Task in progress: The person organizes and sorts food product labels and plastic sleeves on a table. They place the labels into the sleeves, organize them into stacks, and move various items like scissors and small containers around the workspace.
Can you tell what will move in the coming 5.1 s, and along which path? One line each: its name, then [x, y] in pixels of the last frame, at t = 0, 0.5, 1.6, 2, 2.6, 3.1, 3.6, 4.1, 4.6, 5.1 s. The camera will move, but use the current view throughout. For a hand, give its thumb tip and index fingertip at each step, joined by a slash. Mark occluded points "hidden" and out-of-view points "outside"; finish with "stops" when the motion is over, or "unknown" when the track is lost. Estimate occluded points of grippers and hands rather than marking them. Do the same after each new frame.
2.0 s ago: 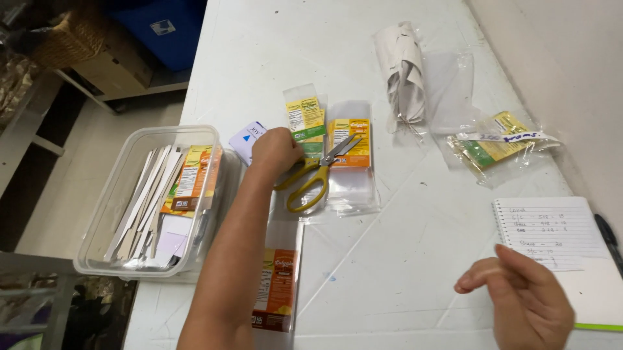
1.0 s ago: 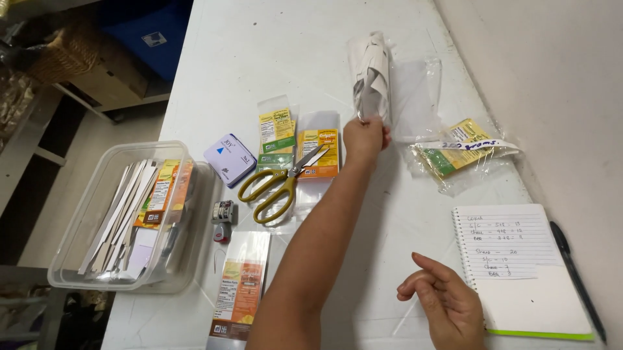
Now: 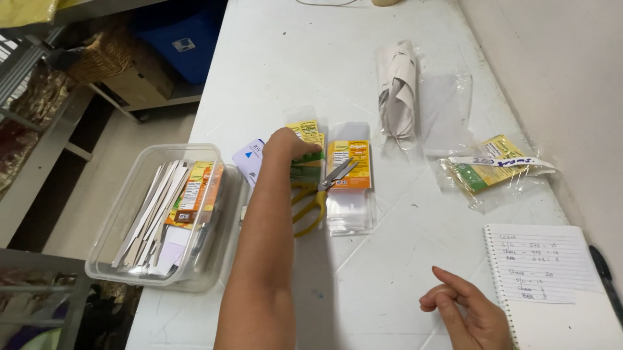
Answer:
yellow-handled scissors: [319, 191] [319, 191] [322, 201] [324, 209] [492, 172] [483, 207] stops
stack of plastic sleeves with yellow-green labels: [307, 146] [309, 145] [311, 140] [282, 118] [279, 155] [342, 243] [408, 317] [315, 285] [326, 306] [392, 313]
left hand: [322, 149]/[297, 150] [323, 153]/[292, 143] [324, 150]/[305, 140] [293, 127]/[274, 111] [297, 175]/[284, 163] [354, 275]/[351, 253] outside [349, 347]/[327, 308] outside/[351, 336] outside/[365, 336]
right hand: [442, 297]/[436, 271] [442, 293]/[436, 265] [309, 252]/[295, 211] [321, 242]/[315, 237] [484, 199]/[478, 194] [421, 251]/[418, 210] outside/[391, 331] [385, 339]/[422, 274] outside/[371, 300] [393, 343]/[390, 317]

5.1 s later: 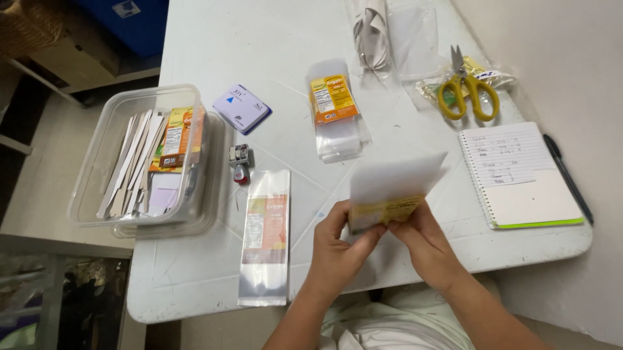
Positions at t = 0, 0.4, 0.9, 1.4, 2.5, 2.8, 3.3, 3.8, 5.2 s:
stack of plastic sleeves with yellow-green labels: [391, 197] [395, 192] [372, 182] [374, 213] [379, 218] [381, 227] [384, 233] [384, 222] [380, 234]
left hand: [379, 227]/[372, 210] [371, 229]/[365, 203] [370, 228]/[362, 213] [327, 184]/[318, 151] [379, 218]/[343, 183] [352, 203]/[332, 154] [343, 183]/[341, 154] [351, 184]/[333, 171] [353, 179]/[354, 159]
right hand: [395, 221]/[389, 203] [392, 216]/[391, 195] [381, 207]/[374, 187] [382, 226]/[373, 205] [387, 234]/[375, 239] [388, 243]/[379, 213] [393, 246]/[381, 215] [400, 230]/[394, 202] [393, 240]/[388, 212]

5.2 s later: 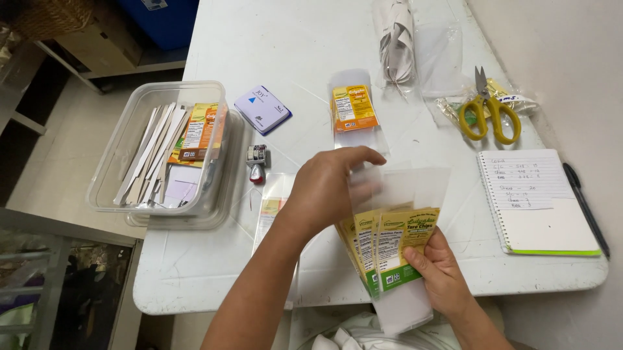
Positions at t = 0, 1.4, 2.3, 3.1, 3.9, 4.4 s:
stack of plastic sleeves with yellow-green labels: [394, 245] [392, 222] [345, 234] stops
left hand: [377, 187]/[380, 167] [238, 201]/[246, 197] [300, 162]/[294, 165] [386, 69]/[393, 79] [395, 83]/[401, 80] [325, 118]/[332, 108]
right hand: [408, 252]/[405, 224] [398, 228]/[405, 186] [352, 231]/[374, 188] [511, 231]/[506, 211] [418, 208]/[416, 175] [379, 154]/[375, 135]

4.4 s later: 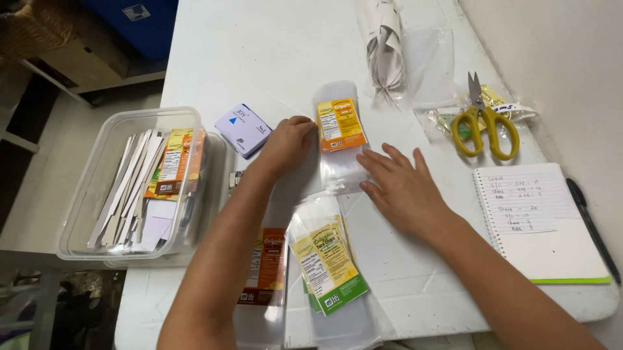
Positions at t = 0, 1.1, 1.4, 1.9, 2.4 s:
clear bag of rolled white backing paper: [383, 47] [383, 47] [383, 47] [384, 31] hidden
thin toothpick-like stick: hidden [377, 105] [383, 91] [393, 67] hidden
left hand: [309, 139]/[316, 127] [368, 99]/[363, 102] [386, 80]/[384, 88] [388, 3]/[394, 9] unknown
right hand: [364, 183]/[360, 160] [392, 149]/[381, 143] [398, 149]/[386, 143] [403, 151]/[391, 142] [481, 169]/[539, 121]

